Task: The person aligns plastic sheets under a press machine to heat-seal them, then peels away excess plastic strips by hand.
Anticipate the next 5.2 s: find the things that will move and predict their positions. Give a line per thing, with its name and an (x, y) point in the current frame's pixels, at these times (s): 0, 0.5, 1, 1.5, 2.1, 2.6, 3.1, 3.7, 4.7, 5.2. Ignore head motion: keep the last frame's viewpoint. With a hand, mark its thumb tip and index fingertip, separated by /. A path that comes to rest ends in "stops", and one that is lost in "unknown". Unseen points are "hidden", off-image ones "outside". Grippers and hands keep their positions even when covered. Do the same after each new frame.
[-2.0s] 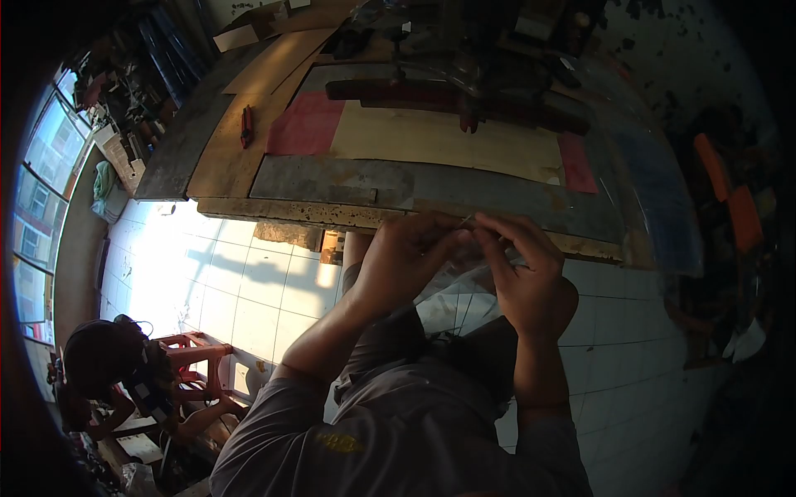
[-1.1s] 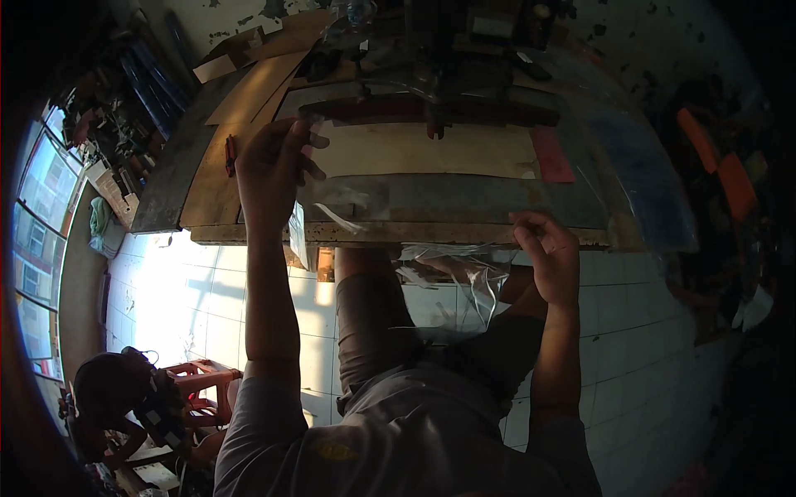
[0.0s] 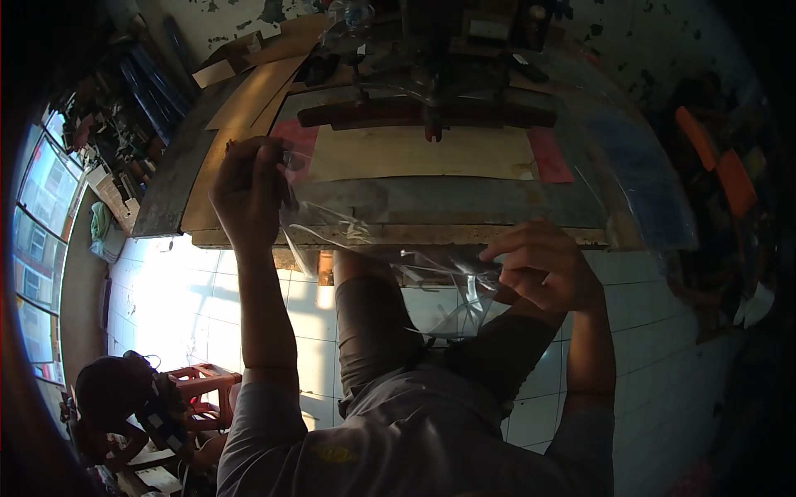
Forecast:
clear plastic sheet: (398, 239) (411, 238) (419, 258) (419, 260) (428, 244) (438, 219) (440, 209) (444, 192) (435, 195) (435, 195)
left hand: (265, 145)/(276, 143) (272, 166)/(282, 162) (279, 184)/(288, 182) (277, 189)/(286, 189) (321, 177)/(325, 178) (358, 147)/(352, 148) (361, 152)/(360, 152) (364, 144)/(365, 140) stops
right hand: (502, 282)/(504, 274) (526, 222)/(517, 225) (533, 229)/(532, 221) (539, 219)/(542, 205) (533, 175)/(534, 163) (494, 150)/(497, 145) (505, 158)/(496, 152) (508, 144)/(500, 135) stops

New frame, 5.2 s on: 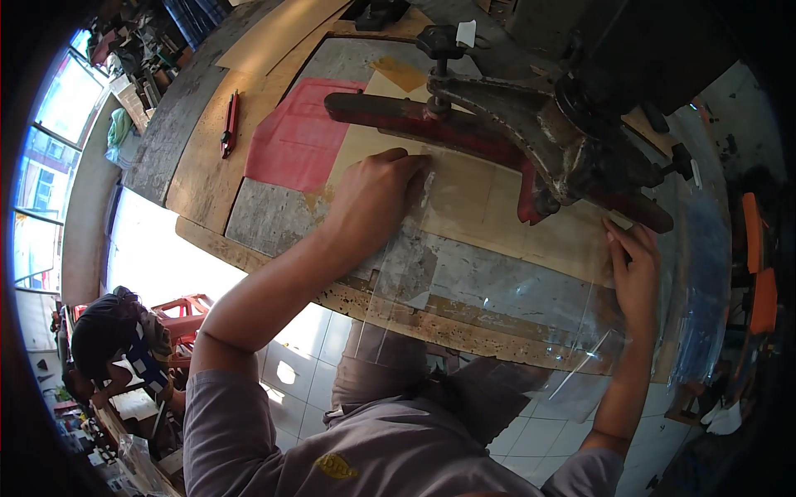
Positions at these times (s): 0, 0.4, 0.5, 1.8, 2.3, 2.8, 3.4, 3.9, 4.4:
clear plastic sheet: (498, 286) (499, 289) (500, 292) (513, 273) (514, 267) stops
left hand: (419, 175)/(424, 160) (421, 172)/(425, 160) (422, 173)/(425, 160) (328, 290)/(287, 272) (338, 269)/(286, 273) (336, 271)/(285, 273) unknown
right hand: (615, 239)/(609, 218) (614, 238)/(611, 219) (615, 238)/(612, 219) (662, 343)/(658, 331) (659, 341)/(653, 329) stops

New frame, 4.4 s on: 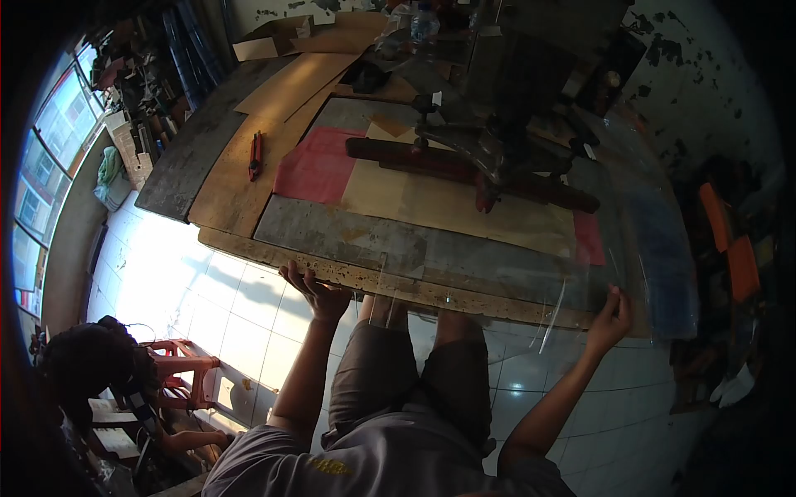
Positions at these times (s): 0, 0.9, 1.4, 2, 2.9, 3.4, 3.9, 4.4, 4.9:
clear plastic sheet: (481, 261) (482, 261) (481, 261) (481, 261) (476, 266) (475, 282) (503, 316) (468, 313) (459, 294)
left hand: (347, 272)/(306, 266) (347, 271)/(305, 266) (347, 272)/(306, 266) (346, 271)/(307, 264) (345, 276)/(309, 264) (316, 287)/(304, 269) (413, 255)/(391, 206) (377, 233)/(374, 215) (375, 228)/(362, 197)
right hand: (616, 290)/(611, 287) (616, 291)/(611, 287) (616, 290)/(611, 287) (615, 290)/(610, 288) (585, 241)/(583, 238) (589, 254)/(586, 259) (615, 337)/(609, 334) (581, 283)/(572, 287) (576, 279)/(569, 284)

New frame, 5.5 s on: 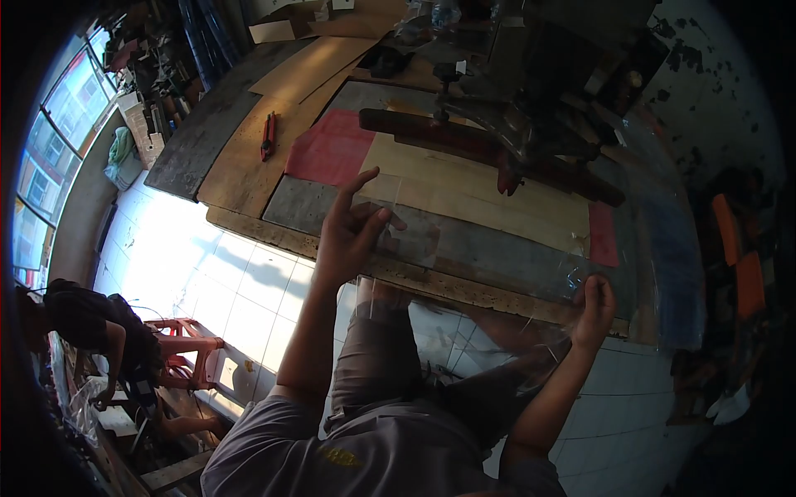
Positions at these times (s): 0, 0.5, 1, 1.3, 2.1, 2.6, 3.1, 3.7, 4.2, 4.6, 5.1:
clear plastic sheet: (473, 283) (473, 287) (473, 289) (467, 302) (424, 335) (427, 323) (413, 304) (446, 337) (439, 343) (474, 395) (478, 402)
left hand: (386, 213)/(372, 172) (386, 212)/(369, 176) (388, 214)/(374, 173) (445, 309)/(447, 279) (499, 397)/(519, 311) (482, 388)/(483, 373) (416, 396)/(420, 390) (378, 344)/(391, 330) (407, 304)/(395, 303) (474, 376)/(486, 377) (483, 368)/(487, 355)
right hand: (592, 278)/(584, 283) (590, 278)/(583, 281) (589, 275)/(582, 278) (595, 287)/(584, 293) (485, 408)/(518, 337) (482, 432)/(501, 351) (468, 379)/(465, 341) (542, 379)/(540, 373) (489, 406)/(500, 403) (492, 427)/(534, 370) (510, 384)/(531, 361)

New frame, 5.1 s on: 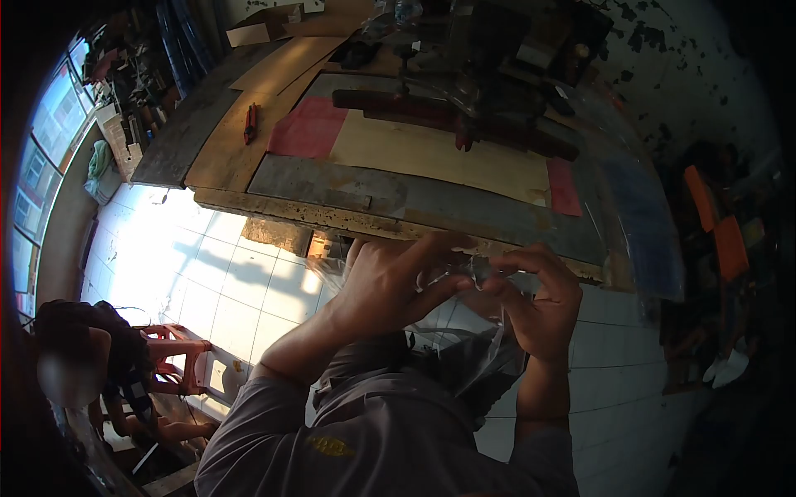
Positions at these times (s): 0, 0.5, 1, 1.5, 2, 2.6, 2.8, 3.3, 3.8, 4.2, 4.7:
clear plastic sheet: (454, 311) (465, 317) (469, 307) (473, 286) (460, 256) (459, 252) (461, 254) (466, 254) (466, 254) (465, 251) (465, 248)
left hand: (454, 278)/(455, 264) (459, 277)/(457, 251) (451, 272)/(441, 258) (451, 263)/(441, 244) (405, 185)/(404, 172) (402, 182)/(396, 161) (407, 179)/(402, 172) (408, 175)/(414, 175) (403, 168)/(415, 167) (392, 158)/(409, 161) (366, 145)/(385, 146)
right hand: (481, 288)/(496, 260) (504, 264)/(511, 255) (518, 246)/(521, 244) (545, 231)/(544, 226) (555, 208)/(549, 209) (553, 205)/(548, 208) (557, 208)/(551, 209) (561, 213)/(552, 207) (567, 210)/(559, 206) (578, 211)/(572, 205) (591, 207)/(582, 203)

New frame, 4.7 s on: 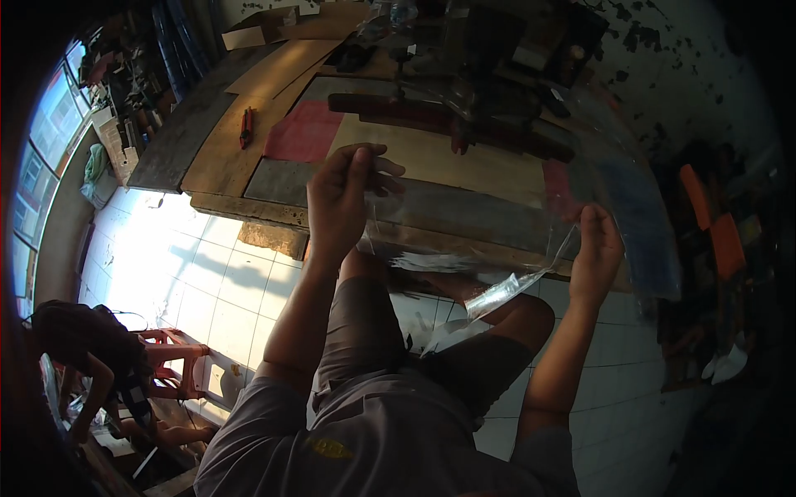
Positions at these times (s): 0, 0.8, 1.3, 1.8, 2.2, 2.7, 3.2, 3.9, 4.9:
clear plastic sheet: (463, 251) (445, 247) (444, 250) (448, 246) (450, 244) (446, 243) (447, 242) (447, 245) (447, 229)
left hand: (363, 149)/(382, 151) (332, 142)/(350, 139) (328, 142)/(346, 140) (330, 143)/(347, 144) (331, 146)/(347, 146) (335, 150)/(352, 155) (336, 145)/(353, 152) (366, 152)/(381, 159) (385, 150)/(382, 145)
right hand: (587, 209)/(578, 205) (547, 231)/(555, 223) (571, 203)/(568, 206) (575, 208)/(572, 208) (570, 206)/(573, 200) (560, 201)/(561, 197) (559, 213)/(554, 215) (560, 189)/(553, 192) (513, 171)/(515, 169)

